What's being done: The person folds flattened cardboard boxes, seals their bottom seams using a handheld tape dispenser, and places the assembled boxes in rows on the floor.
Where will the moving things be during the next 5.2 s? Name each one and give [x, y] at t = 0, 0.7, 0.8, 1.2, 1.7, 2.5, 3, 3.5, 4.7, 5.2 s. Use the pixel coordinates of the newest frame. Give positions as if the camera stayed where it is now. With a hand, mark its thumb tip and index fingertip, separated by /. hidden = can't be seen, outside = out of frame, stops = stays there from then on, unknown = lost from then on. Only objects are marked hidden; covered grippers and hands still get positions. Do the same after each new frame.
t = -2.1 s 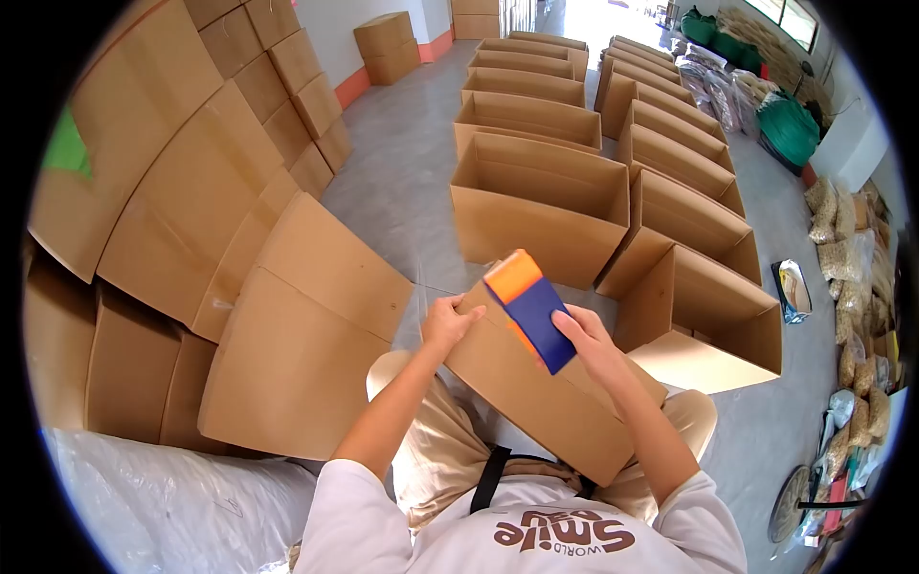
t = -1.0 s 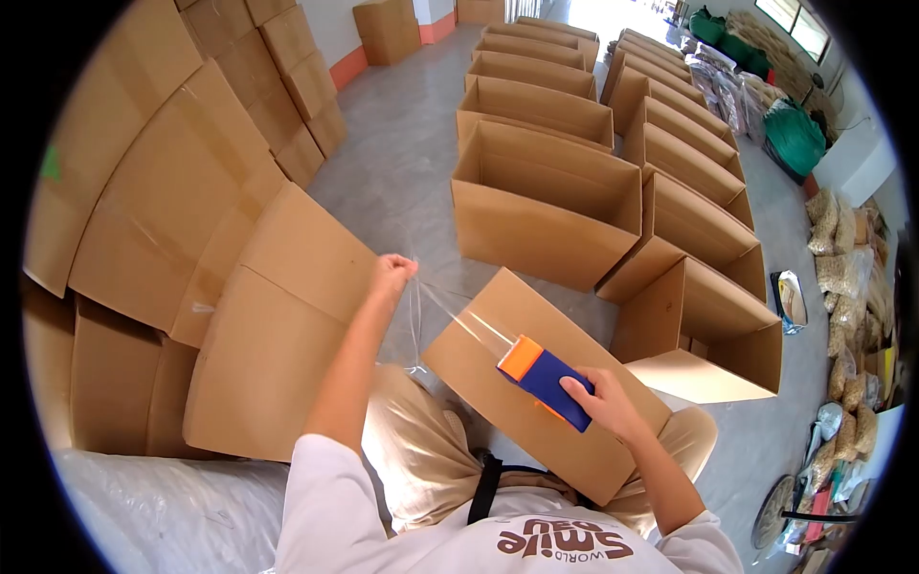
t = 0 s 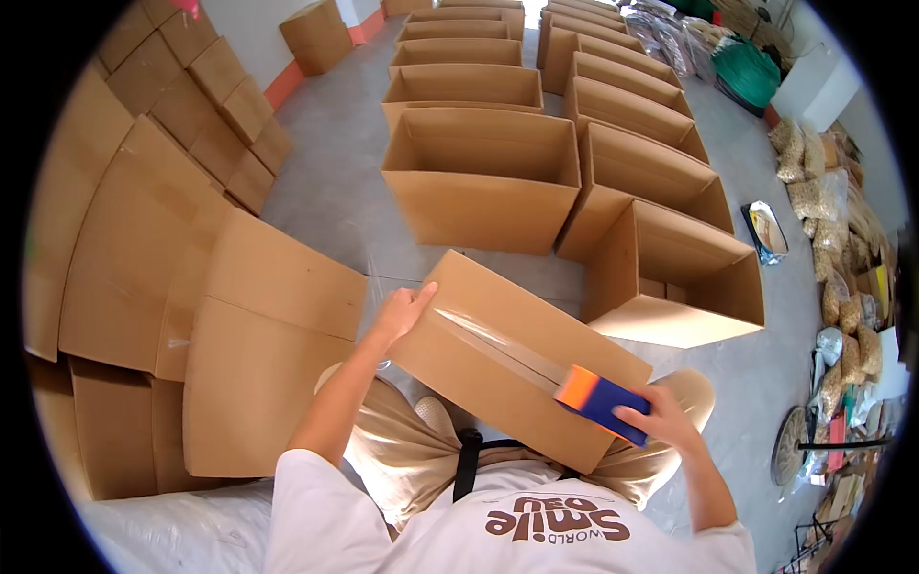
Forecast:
blue and orange tape dispenser: [603, 403] [551, 378] [556, 380] [589, 387] [598, 398] [532, 420] [590, 372] [711, 263] [670, 265] [646, 258]
brown cardboard box: [517, 359] [453, 320] [459, 323] [455, 324] [462, 326] [456, 325] [476, 334] [473, 201] [465, 153] [474, 126]
left hand: [423, 282]/[419, 303] [401, 263]/[385, 240] [440, 265]/[428, 233] [489, 299]/[486, 267] [421, 293]/[389, 252] [425, 297]/[385, 253] [384, 279]/[361, 274] [275, 342]/[234, 308] [448, 138]/[446, 146] [346, 241]/[308, 215]
right hand: [612, 412]/[611, 403] [564, 385]/[567, 381] [566, 388]/[570, 385] [597, 397]/[603, 392] [609, 406]/[613, 405] [524, 413]/[540, 415] [586, 365]/[581, 368] [692, 311]/[698, 284] [670, 284]/[669, 282] [649, 275]/[646, 270]

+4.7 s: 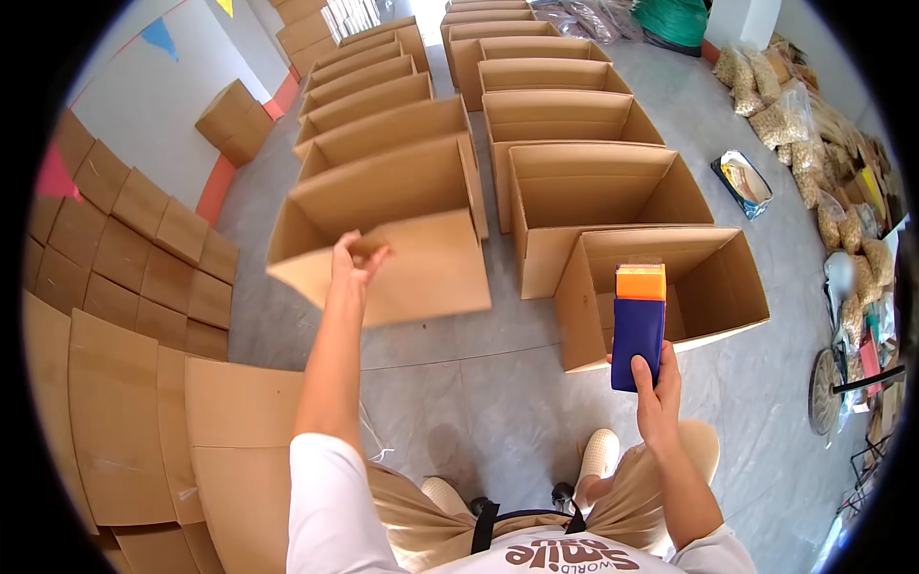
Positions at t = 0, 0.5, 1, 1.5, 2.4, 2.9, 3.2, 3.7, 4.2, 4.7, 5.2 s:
blue and orange tape dispenser: [638, 326] [603, 333] [555, 360] [573, 353] [526, 452] [528, 460] [520, 400] [500, 420] [556, 473] [452, 449] [556, 408]
brown cardboard box: [385, 234] [389, 195] stops
brown cardboard box: [247, 459] [247, 459] [269, 467] [282, 468] [433, 432] [417, 457] [418, 441] [434, 423] [478, 454] [468, 447] [464, 469]
left hand: [356, 231]/[362, 235] [299, 365]/[254, 350] [231, 508]/[207, 498] [246, 508]/[234, 502] [409, 470]/[400, 460] [401, 512]/[393, 508] [427, 554]/[419, 554] [288, 404]/[271, 393] [385, 536]/[370, 500] [360, 516]/[364, 483] [393, 455]/[327, 407]
right hand: [640, 355]/[640, 345] [608, 358]/[607, 344] [561, 375]/[559, 366] [575, 369]/[574, 359] [525, 508]/[542, 454] [522, 494]/[558, 466] [506, 438]/[547, 416] [492, 452]/[521, 424] [547, 508]/[561, 479] [466, 479]/[464, 447] [560, 436]/[556, 402]

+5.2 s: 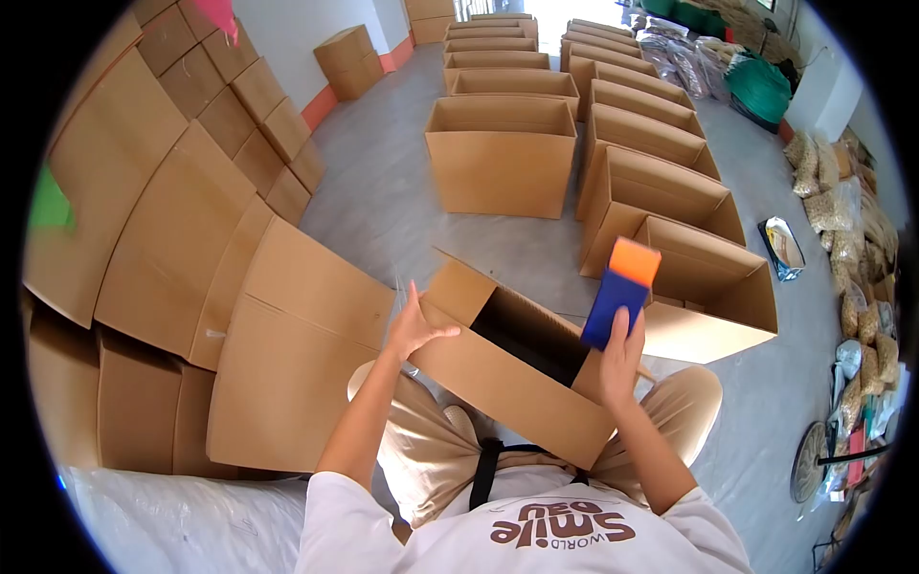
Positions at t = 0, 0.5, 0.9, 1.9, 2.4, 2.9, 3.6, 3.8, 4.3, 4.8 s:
blue and orange tape dispenser: [620, 294] [586, 341] [482, 299] [486, 335] [502, 343] [513, 352] [553, 361] [578, 360] [582, 383] [584, 381]
brown cardboard box: [517, 362] [521, 358] [524, 365] [499, 353] [522, 362] [521, 359] [469, 318] [472, 315] [477, 312] [483, 308]
left hand: [460, 333]/[410, 283] [441, 299]/[427, 285] [441, 302]/[429, 288] [420, 278]/[417, 288] [444, 304]/[448, 313] [436, 289]/[440, 311] [459, 299]/[428, 272] [467, 301]/[435, 273] unknown
right hand: [621, 311]/[618, 297] [583, 353]/[582, 334] [504, 295]/[493, 314] [497, 334]/[503, 334] [511, 343]/[519, 347] [529, 355]/[527, 355] [563, 363]/[568, 362] [590, 369]/[592, 364] [571, 386]/[589, 393] [577, 380]/[582, 393]

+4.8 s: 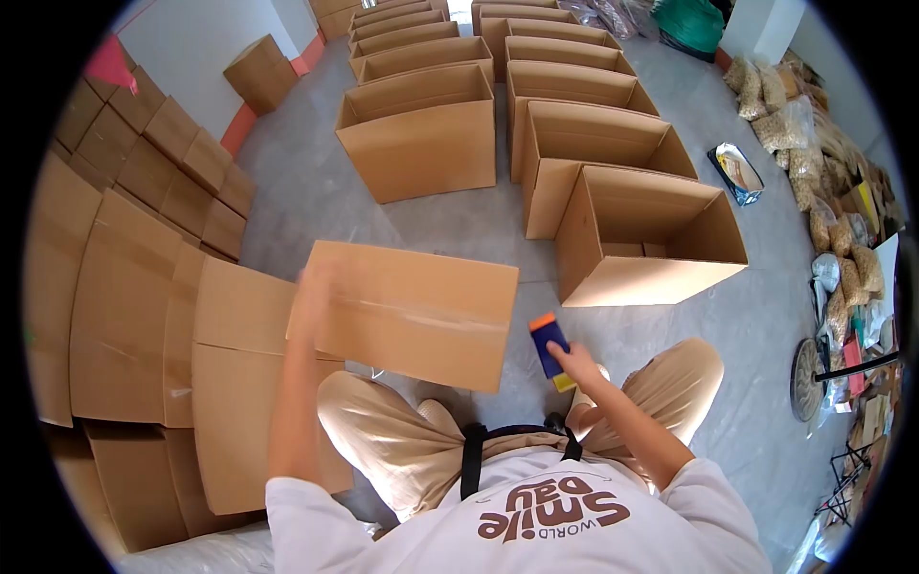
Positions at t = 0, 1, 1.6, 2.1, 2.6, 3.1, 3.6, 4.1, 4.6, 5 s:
blue and orange tape dispenser: [551, 349] [563, 263] [536, 311] [628, 274] [568, 323] [537, 343] [521, 227] [541, 262] [484, 331] [589, 191]
brown cardboard box: [406, 314] [430, 177] stops
brown cardboard box: [248, 383] [260, 382] [262, 385] [254, 335] [434, 354] [432, 356] [439, 320] [454, 319] [476, 342] [485, 322]
left hand: [336, 259]/[349, 261] [226, 394]/[190, 395] [221, 405]/[203, 398] [174, 398]/[165, 366] [419, 326]/[420, 306] [372, 329]/[328, 319] [458, 409]/[457, 393] [329, 296]/[318, 273] [361, 389]/[367, 341] [413, 331]/[395, 260]
right hand: [543, 350]/[552, 361] [564, 280]/[563, 279] [540, 327]/[541, 319] [629, 293]/[622, 281] [569, 358]/[572, 321] [535, 400]/[547, 349] [504, 262]/[533, 242] [539, 309]/[555, 267] [487, 366]/[500, 336] [576, 226]/[573, 206]

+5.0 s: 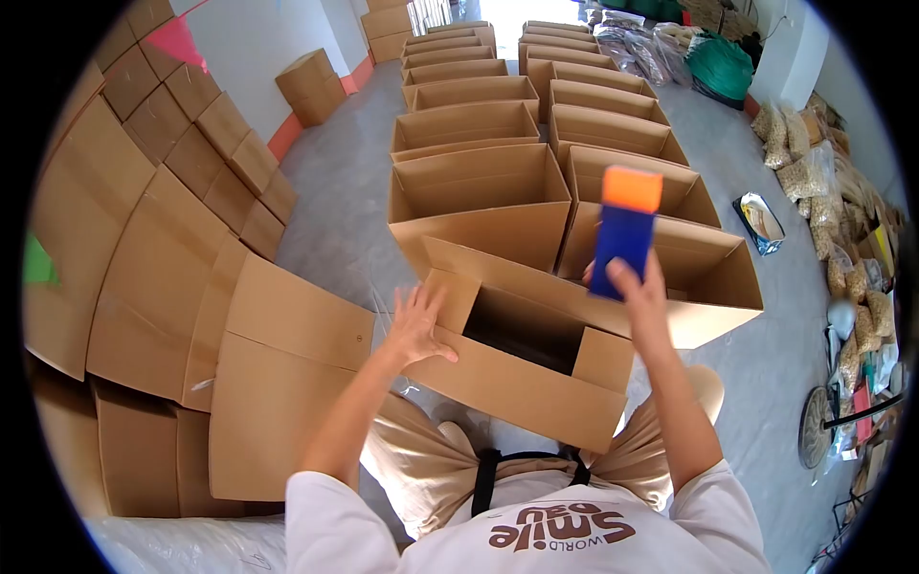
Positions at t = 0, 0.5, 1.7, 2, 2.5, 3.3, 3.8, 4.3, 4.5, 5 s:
blue and orange tape dispenser: [625, 232] [595, 354] [482, 342] [477, 344] [480, 350] [491, 360] [621, 417] [563, 373] [600, 367] [568, 385]
brown cardboard box: [517, 349] [513, 370] [498, 365] [498, 365] [498, 365] [507, 369] [515, 371] [457, 343] [452, 339] [451, 336]
left hand: [447, 350]/[439, 282] [438, 317]/[416, 304] [435, 306]/[448, 325] [439, 309]/[449, 320] [412, 300]/[411, 307] [417, 296]/[431, 318] [422, 299]/[421, 320] [446, 324]/[410, 295] [442, 318]/[402, 292] [456, 329]/[405, 292]
right hand: [612, 262]/[609, 246] [595, 371]/[576, 369] [496, 337]/[490, 348] [490, 337]/[486, 347] [492, 350]/[496, 350] [501, 357]/[509, 361] [632, 420]/[634, 416] [570, 375]/[572, 375] [610, 373]/[612, 368] [540, 394]/[560, 387]

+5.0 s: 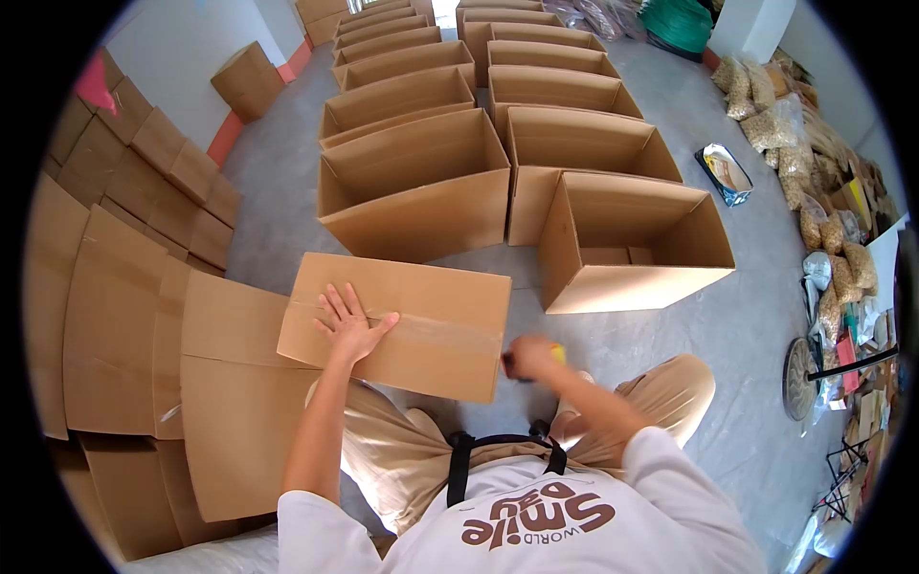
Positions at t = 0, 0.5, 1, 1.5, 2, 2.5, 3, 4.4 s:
blue and orange tape dispenser: [528, 360] [545, 336] [633, 244] [569, 245] [585, 236] [575, 232] [557, 237] [586, 241]
brown cardboard box: [396, 326] [400, 323] [364, 299] [424, 261] [412, 231] [392, 166] [379, 176] [379, 176]
brown cardboard box: [246, 395] [246, 395] [246, 395] [246, 395] [246, 395] [246, 395] [246, 395] [250, 360]
left hand: [399, 319]/[344, 286] [313, 290]/[290, 285] [183, 351]/[166, 336] [401, 349]/[404, 349] [394, 255]/[405, 264] [368, 179]/[373, 187] [221, 373]/[193, 369] [191, 375]/[185, 371]
right hand: [500, 373]/[521, 363] [543, 331]/[540, 345] [617, 270]/[614, 262] [568, 262]/[580, 260] [585, 258]/[594, 257] [579, 247]/[582, 248] [563, 251]/[566, 254] [589, 249]/[582, 250]

